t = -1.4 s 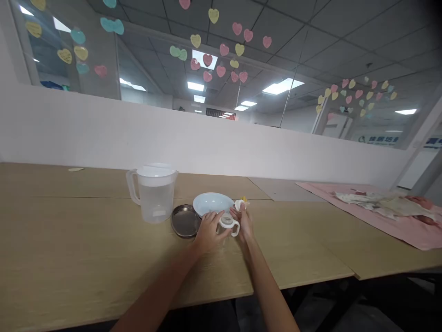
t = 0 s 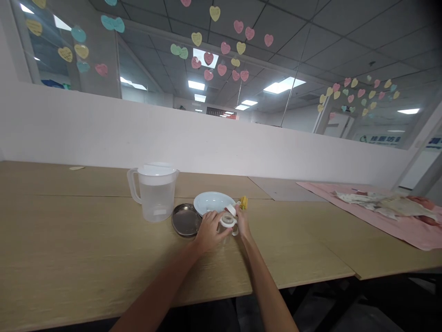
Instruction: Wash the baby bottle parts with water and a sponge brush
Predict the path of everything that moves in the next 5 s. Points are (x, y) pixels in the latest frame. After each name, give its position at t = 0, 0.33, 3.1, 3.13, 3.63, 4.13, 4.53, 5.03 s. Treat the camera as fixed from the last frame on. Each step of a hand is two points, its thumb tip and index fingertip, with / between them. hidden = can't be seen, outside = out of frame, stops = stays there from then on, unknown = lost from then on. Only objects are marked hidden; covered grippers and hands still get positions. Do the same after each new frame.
white bottle collar ring: (232, 209) (232, 210) (236, 212) (236, 212) (237, 213) (239, 215) (234, 209) (233, 210)

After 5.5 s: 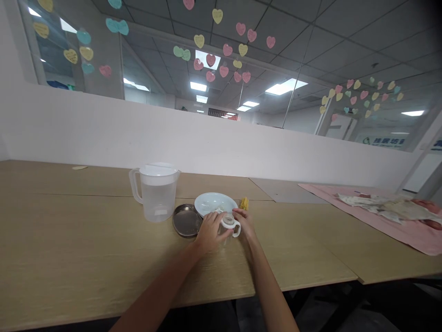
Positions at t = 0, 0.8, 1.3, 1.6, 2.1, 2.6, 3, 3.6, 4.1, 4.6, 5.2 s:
clear plastic pitcher: (159, 192) (157, 189) (179, 186) (187, 185) (187, 182) (188, 185) (194, 182) (194, 186) (160, 181) (160, 184) (160, 188)
left hand: (232, 230)/(229, 215) (173, 198)/(141, 200) (183, 200)/(166, 188) (190, 202)/(180, 187) (192, 200)/(179, 185) (191, 202)/(183, 187) (195, 204)/(176, 186) (192, 206)/(172, 189) (176, 197)/(145, 195) stops
right hand: (233, 212)/(234, 211) (237, 210)/(234, 221) (231, 213)/(233, 226) stops

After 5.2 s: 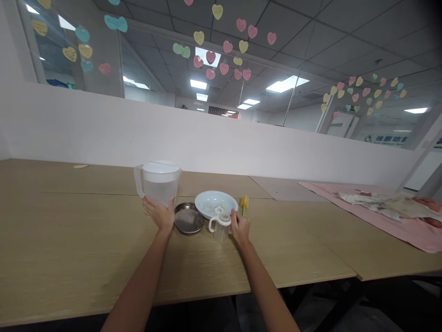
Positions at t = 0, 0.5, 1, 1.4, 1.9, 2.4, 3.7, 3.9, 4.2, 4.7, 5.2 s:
yellow sponge brush with green handle: (244, 207) (243, 206) (243, 207) (241, 207) (242, 207) (235, 205) (225, 209) (226, 209) (227, 207) (225, 207) (231, 199)
bottle straw with white weight: hidden hidden hidden (209, 211) (205, 207) (201, 202) (203, 205) (204, 206) (204, 205) (193, 194) (189, 206)
left hand: (173, 196)/(144, 196) (206, 206)/(206, 197) (216, 212)/(213, 216) (213, 212)/(214, 208) (206, 209)/(209, 198) (207, 202)/(203, 202) (207, 207)/(208, 203) (209, 206)/(209, 203) (210, 203)/(208, 204) (196, 192)/(196, 196) (187, 198)/(188, 200)
right hand: (233, 211)/(231, 223) (249, 209)/(242, 211) (241, 219)/(240, 220) (241, 222)/(240, 220) (253, 222)/(253, 215) (258, 218)/(256, 214) (245, 215)/(241, 217) (246, 215)/(242, 219) (247, 215)/(244, 219) (246, 215)/(242, 217) (244, 212)/(241, 208)

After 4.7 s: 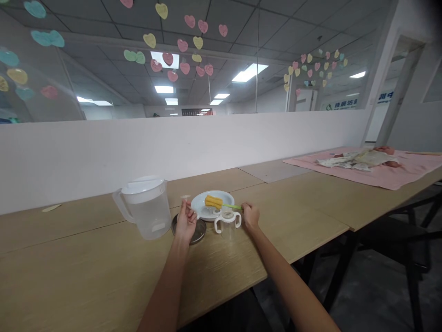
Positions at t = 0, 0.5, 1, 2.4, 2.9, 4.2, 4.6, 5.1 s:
yellow sponge brush with green handle: (223, 205) (226, 196) (222, 202) (235, 196) (224, 206) (228, 204) (228, 206) (231, 201)
bottle straw with white weight: (186, 203) (187, 216) (191, 229) (182, 225) stops
clear bottle cap: hidden hidden hidden (199, 209) (206, 208) (211, 204) (212, 206) (184, 211)
left hand: (190, 199)/(191, 204) (183, 208)/(184, 210) (186, 224)/(189, 220) (203, 209)/(201, 203) (210, 211)/(205, 199) (209, 208)/(203, 196) (211, 210)/(207, 197) (187, 210)/(179, 201)
right hand: (245, 206)/(241, 210) (242, 205)/(239, 201) (236, 200)/(234, 203) (256, 193)/(254, 204) (247, 194)/(242, 202) (253, 195)/(247, 204) (252, 195)/(247, 205) (255, 196)/(250, 203)

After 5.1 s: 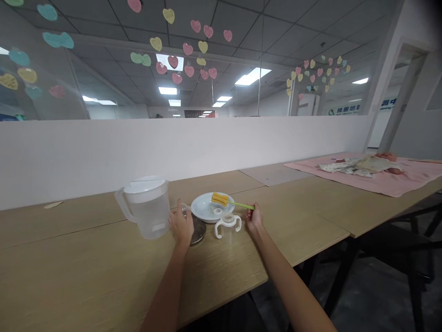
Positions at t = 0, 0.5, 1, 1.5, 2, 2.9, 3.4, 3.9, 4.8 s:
yellow sponge brush with green handle: (231, 203) (231, 202) (222, 206) (223, 205) (221, 207) (223, 207) (228, 200) (226, 209) (228, 207)
left hand: (187, 211)/(179, 202) (190, 218)/(187, 215) (192, 213)/(192, 208) (206, 215)/(207, 215) (209, 216)/(209, 217) (210, 217)/(210, 218) (215, 216)/(216, 206) (205, 208)/(207, 205) (206, 209)/(208, 205)
right hand: (256, 198)/(250, 205) (251, 198)/(247, 203) (241, 199)/(238, 204) (242, 199)/(239, 202) (242, 199)/(239, 203) (244, 200)/(242, 204) (247, 200)/(247, 204) (242, 200)/(242, 205) (245, 199)/(247, 207)

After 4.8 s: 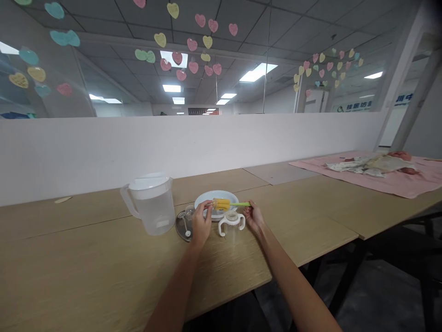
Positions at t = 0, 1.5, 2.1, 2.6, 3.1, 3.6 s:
clear silicone nipple: (210, 205) (204, 203) (192, 215) hidden hidden hidden
left hand: (210, 206)/(212, 203) (200, 204)/(199, 200) (193, 212)/(194, 212) (195, 216)/(198, 210) (214, 212)/(214, 211) (215, 214)/(211, 207)

